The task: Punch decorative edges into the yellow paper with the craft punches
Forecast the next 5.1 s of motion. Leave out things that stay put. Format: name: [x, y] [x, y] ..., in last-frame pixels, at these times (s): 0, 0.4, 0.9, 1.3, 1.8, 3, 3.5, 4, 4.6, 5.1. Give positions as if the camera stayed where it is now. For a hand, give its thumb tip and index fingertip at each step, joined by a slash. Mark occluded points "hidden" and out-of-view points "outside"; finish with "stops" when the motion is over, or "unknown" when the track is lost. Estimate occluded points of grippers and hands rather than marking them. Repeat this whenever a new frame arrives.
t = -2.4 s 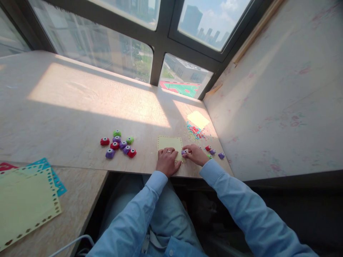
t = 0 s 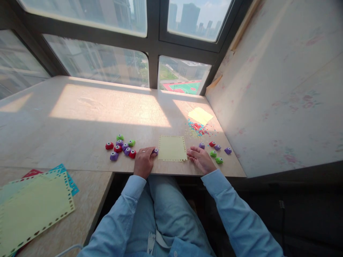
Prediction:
left hand: [154, 153]/[156, 148] [153, 153]/[157, 148] [152, 152]/[156, 148] [151, 153]/[156, 147] [154, 153]/[156, 147] [157, 155]/[157, 151] [156, 155]/[157, 149] [150, 146]/[152, 148] [161, 144]/[153, 150] [162, 146]/[153, 149]
right hand: [188, 151]/[190, 148] [182, 153]/[182, 153] [184, 152]/[183, 151] [183, 151]/[182, 150] [182, 150]/[181, 150] [172, 159]/[170, 152] [173, 158]/[170, 152] [180, 151]/[177, 147] [185, 147]/[182, 148] [184, 147]/[182, 148]

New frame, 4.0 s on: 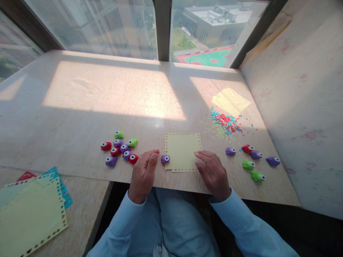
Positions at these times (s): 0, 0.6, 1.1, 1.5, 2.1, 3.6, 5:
purple craft punch: [165, 159] [167, 160] [167, 161] [167, 159] hidden hidden [134, 148]
left hand: [155, 154]/[159, 152] [171, 150]/[161, 154] [172, 152]/[161, 152] [170, 151]/[161, 155] [167, 150]/[162, 152] [135, 140]/[139, 139] [186, 164]/[184, 154]
right hand: [198, 163]/[194, 156] [207, 156]/[202, 156] [205, 157]/[200, 155] [205, 157]/[200, 156] [203, 158]/[197, 157] [213, 155]/[206, 154] [256, 152]/[249, 143]

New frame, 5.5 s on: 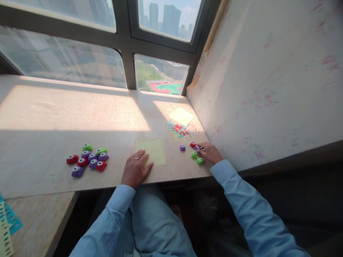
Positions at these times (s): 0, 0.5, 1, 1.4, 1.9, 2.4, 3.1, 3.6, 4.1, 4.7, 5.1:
purple craft punch: [198, 148] [189, 150] [170, 158] [168, 156] [167, 156] [166, 158] [165, 158] stops
right hand: [198, 151]/[195, 147] [190, 150]/[188, 147] [170, 160]/[171, 156] [169, 158]/[166, 153] [168, 156]/[165, 151] [166, 160]/[165, 155] [164, 160]/[164, 157] [165, 164]/[164, 160] [166, 162]/[164, 157] [167, 163]/[164, 158] [168, 157]/[170, 158]

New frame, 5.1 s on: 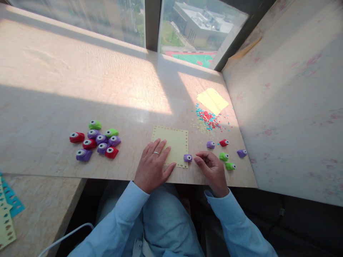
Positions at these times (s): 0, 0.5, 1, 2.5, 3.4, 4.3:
purple craft punch: [188, 158] [187, 159] [187, 158] [193, 173] [145, 153] [146, 153]
left hand: [173, 163]/[171, 149] [174, 163]/[171, 149] [174, 163]/[172, 149] [176, 177]/[175, 162] [144, 155]/[147, 148] [145, 156]/[148, 147]
right hand: [195, 157]/[196, 156] [186, 153]/[196, 156] [187, 153]/[190, 154] [193, 171]/[197, 167] [196, 165]/[199, 159] [186, 154]/[187, 151]

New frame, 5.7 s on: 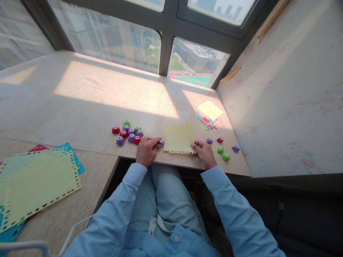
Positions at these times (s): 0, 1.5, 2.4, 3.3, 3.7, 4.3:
right hand: [190, 144]/[190, 143] [190, 144]/[190, 143] [188, 142]/[187, 143] [180, 149]/[178, 143] [182, 147]/[180, 141] [182, 147]/[179, 143]

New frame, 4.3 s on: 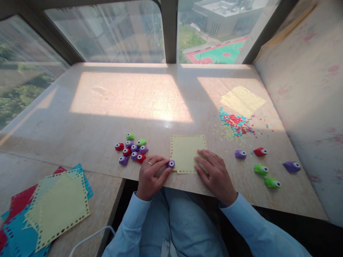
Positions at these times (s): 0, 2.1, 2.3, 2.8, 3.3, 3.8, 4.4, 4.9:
purple craft punch: [171, 164] hidden [173, 164] [173, 163] [168, 163] [165, 165] [158, 160] [152, 159]
right hand: [198, 166]/[193, 160] [211, 160]/[208, 159] [211, 161]/[207, 159] [210, 161]/[206, 161] [204, 165]/[199, 159] [205, 165]/[199, 162] [206, 165]/[200, 161] [206, 168]/[199, 164]

